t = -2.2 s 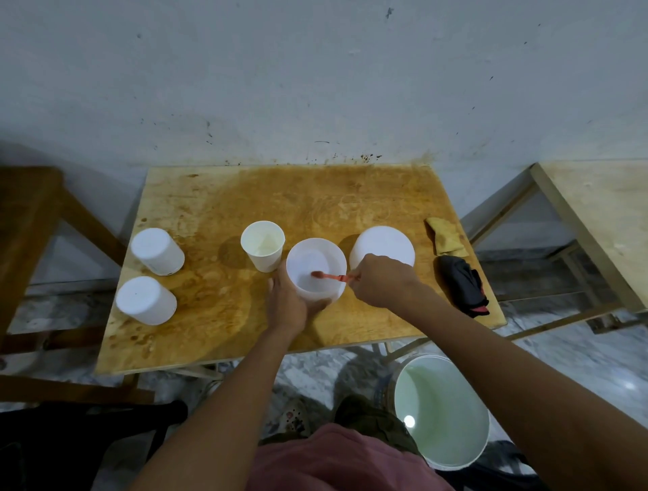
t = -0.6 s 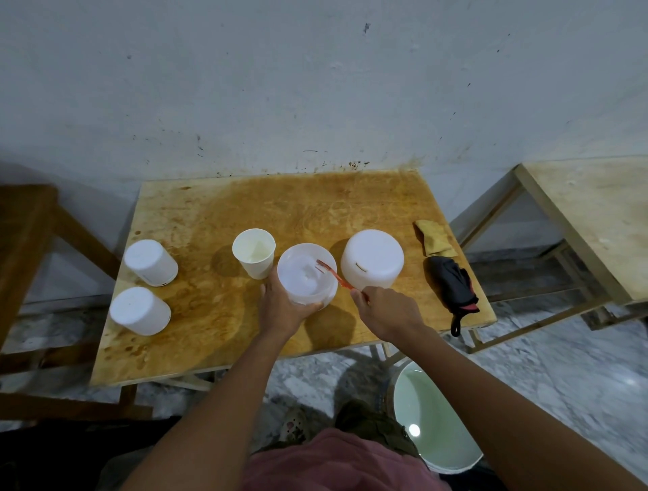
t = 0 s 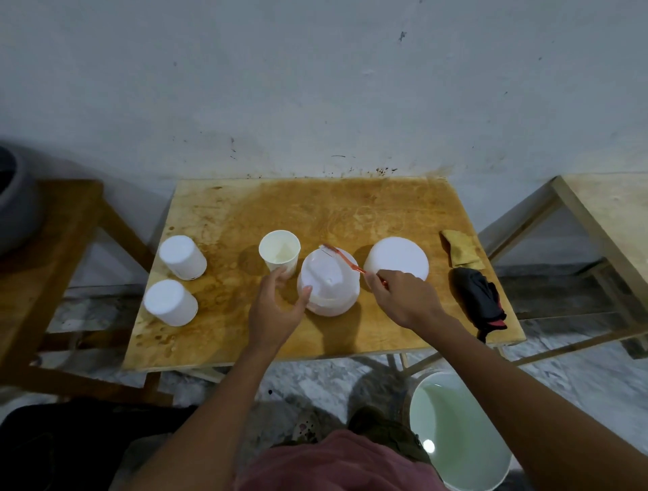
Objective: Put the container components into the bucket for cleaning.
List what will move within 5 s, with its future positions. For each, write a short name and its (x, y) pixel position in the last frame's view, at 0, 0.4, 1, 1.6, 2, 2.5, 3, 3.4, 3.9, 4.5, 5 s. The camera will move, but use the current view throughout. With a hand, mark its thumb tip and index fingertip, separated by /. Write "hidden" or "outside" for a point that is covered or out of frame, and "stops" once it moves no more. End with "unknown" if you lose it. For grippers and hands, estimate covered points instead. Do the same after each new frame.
orange toothbrush: (347, 261) (312, 244) (291, 245) (301, 237) stops
white open container base: (329, 280) (329, 280) (329, 280) (329, 280) (329, 280) (328, 281) (331, 293) (375, 358) (467, 440) (482, 429) (474, 423)
left hand: (310, 288)/(288, 267) (302, 262)/(265, 239) (297, 254)/(272, 233) (298, 258)/(257, 241) (300, 267)/(287, 274) (302, 265)/(298, 265) (300, 269)/(300, 271) (350, 326)/(350, 326) (445, 413)/(442, 405) (446, 393)/(434, 385) (415, 392)/(416, 390)
right hand: (368, 271)/(372, 286) (335, 246)/(342, 260) (299, 232)/(299, 224) (334, 228)/(335, 221) (347, 270)/(364, 271) (351, 268)/(349, 270) (353, 279)/(353, 272) (406, 345)/(397, 330) (498, 445)/(488, 424) (497, 447)/(502, 432) (477, 432)/(490, 425)

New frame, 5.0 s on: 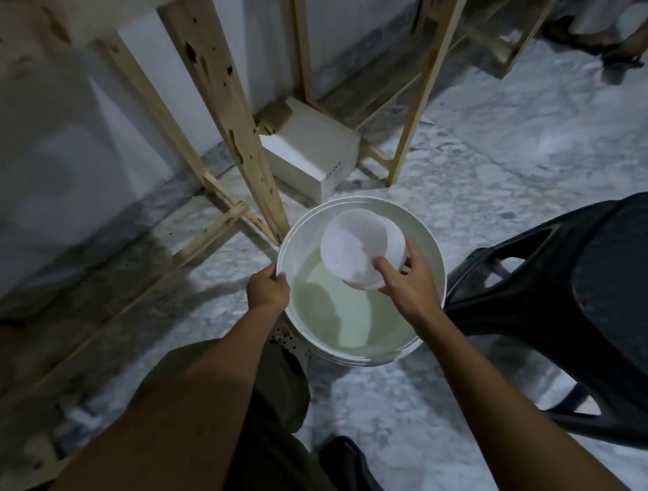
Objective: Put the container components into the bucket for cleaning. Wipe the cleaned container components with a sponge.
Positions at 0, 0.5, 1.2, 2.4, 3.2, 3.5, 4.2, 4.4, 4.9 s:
white open container base: (361, 248) (361, 238) (359, 234) (374, 227) (332, 244) (104, 274) hidden hidden hidden
left hand: (281, 273)/(286, 270) (280, 274)/(285, 266) (278, 272)/(278, 262) (278, 273)/(279, 261) (265, 211)/(283, 209) outside/(68, 200) unknown
right hand: (372, 257)/(389, 233) (357, 268)/(390, 218) (362, 274)/(378, 218) (365, 254)/(409, 208) (390, 191)/(382, 194) (278, 112)/(279, 133) unknown

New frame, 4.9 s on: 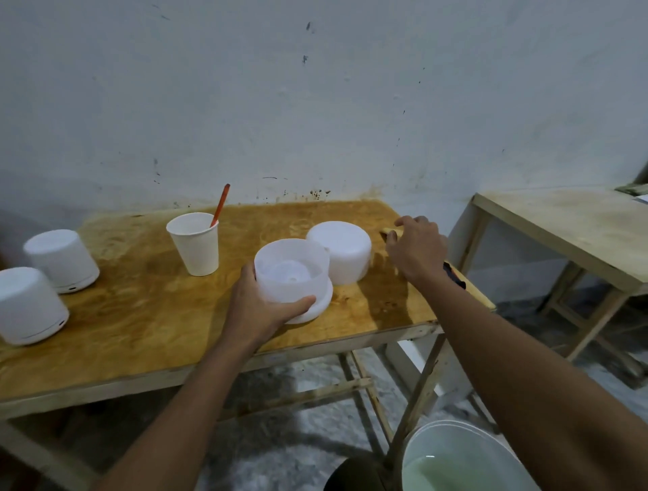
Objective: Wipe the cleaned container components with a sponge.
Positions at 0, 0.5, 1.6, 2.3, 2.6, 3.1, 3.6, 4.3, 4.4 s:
white open container base: (294, 279) (295, 277) (270, 292) (268, 293) (270, 287) (270, 282) (277, 283) (284, 286) (286, 285)
yellow cleaning cloth: (393, 234) (389, 234) (261, 276) (266, 283) (270, 268) (271, 277) (271, 304) (301, 303) (300, 282)
left hand: (313, 299)/(264, 257) (315, 298)/(268, 255) (288, 319)/(250, 260) (289, 325)/(244, 260) (292, 327)/(244, 252) (291, 325)/(241, 254) (289, 324)/(247, 256) (287, 327)/(255, 252) (288, 328)/(256, 252)
right hand: (394, 230)/(399, 224) (404, 236)/(401, 241) (275, 270)/(257, 271) (269, 285)/(262, 289) (286, 271)/(268, 271) (286, 278)/(272, 280) (259, 299)/(256, 311) (314, 292)/(295, 286) (321, 281)/(305, 270)

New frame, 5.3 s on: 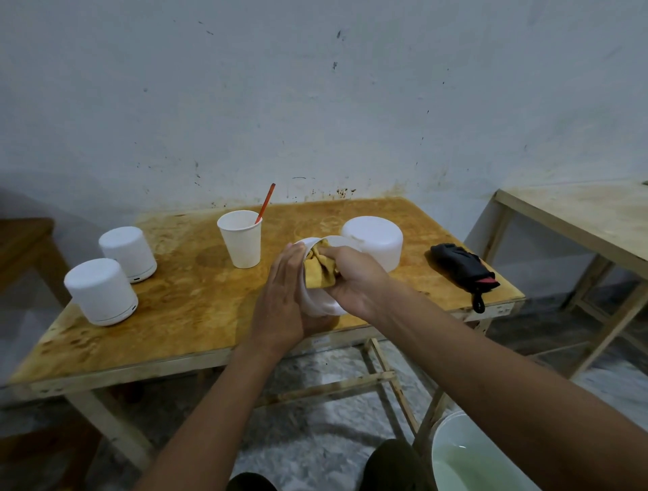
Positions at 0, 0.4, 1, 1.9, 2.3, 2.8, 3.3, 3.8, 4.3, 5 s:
yellow cleaning cloth: (320, 266) (340, 257) (331, 244) (328, 268) (326, 275) (324, 274) (330, 272) (332, 265) (334, 256) (326, 286)
left hand: (336, 303)/(304, 246) (322, 307)/(306, 244) (329, 312)/(306, 245) (332, 313)/(303, 244) (326, 310)/(307, 244) (326, 306)/(306, 242) (328, 305)/(304, 241) (333, 308)/(308, 245) (337, 308)/(298, 245) (324, 299)/(296, 241)
right hand: (315, 251)/(308, 255) (336, 242)/(330, 245) (351, 256)/(334, 235) (340, 279)/(332, 270) (328, 282)/(325, 270) (336, 281)/(327, 267) (340, 281)/(333, 273) (348, 296)/(344, 287) (333, 244)/(328, 247) (319, 280)/(305, 279)

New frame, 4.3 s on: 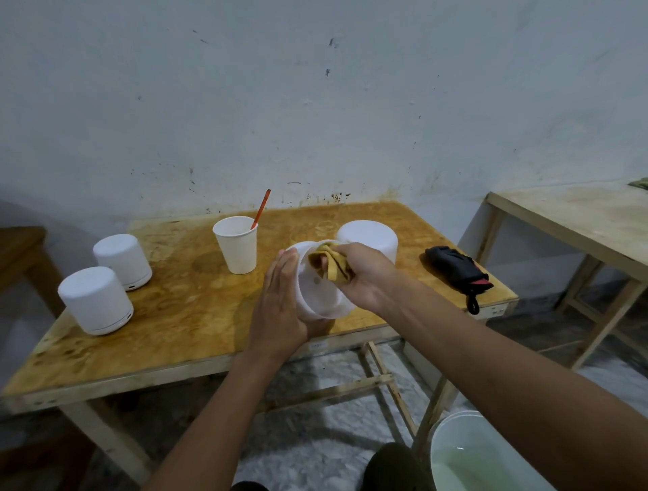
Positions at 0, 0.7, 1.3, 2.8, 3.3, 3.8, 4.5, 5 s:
white open container base: (323, 280) (319, 272) (303, 274) (302, 272) (303, 273) (303, 273) (301, 301) hidden
white rounded container lid: (369, 241) (369, 241) (369, 241) (369, 241) (369, 245) (365, 236) (294, 262) (293, 269)
yellow cleaning cloth: (330, 261) (322, 291) (316, 264) (418, 269) (412, 287) stops
left hand: (334, 312)/(294, 250) (321, 304)/(292, 247) (327, 307)/(277, 254) (326, 290)/(273, 255) (325, 291)/(273, 253) (324, 293)/(276, 249) (311, 311)/(264, 256) (297, 297)/(269, 255)
right hand: (329, 249)/(324, 252) (316, 285)/(301, 284) (329, 267)/(315, 259) (423, 274)/(413, 261) (365, 243)/(389, 220) (350, 247)/(376, 217) (300, 283)/(307, 231) (299, 291)/(307, 238)

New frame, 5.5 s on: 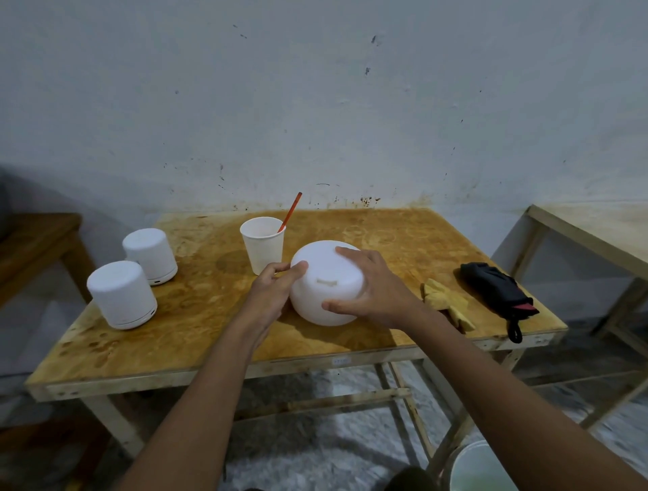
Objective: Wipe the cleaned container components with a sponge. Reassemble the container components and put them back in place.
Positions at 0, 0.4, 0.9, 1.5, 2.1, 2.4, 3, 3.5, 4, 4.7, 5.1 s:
white rounded container lid: (327, 282) (327, 283) (328, 282) (400, 226) (408, 222) stops
left hand: (303, 262)/(297, 265) (303, 261)/(297, 264) (302, 262)/(294, 261) (386, 204)/(374, 207) (402, 206)/(385, 207) (398, 208)/(382, 208) (397, 208)/(380, 209) (354, 254)/(351, 250) (253, 298)/(253, 290) (164, 302)/(92, 296) (163, 300)/(110, 291)
right hand: (325, 303)/(339, 246) (321, 302)/(340, 245) (350, 263)/(350, 263) (428, 201)/(424, 213) (433, 205)/(434, 211) (432, 208)/(435, 217) (431, 207)/(433, 220) (385, 237)/(389, 225) (277, 311)/(287, 304) (275, 310)/(285, 295) (274, 311)/(284, 295)

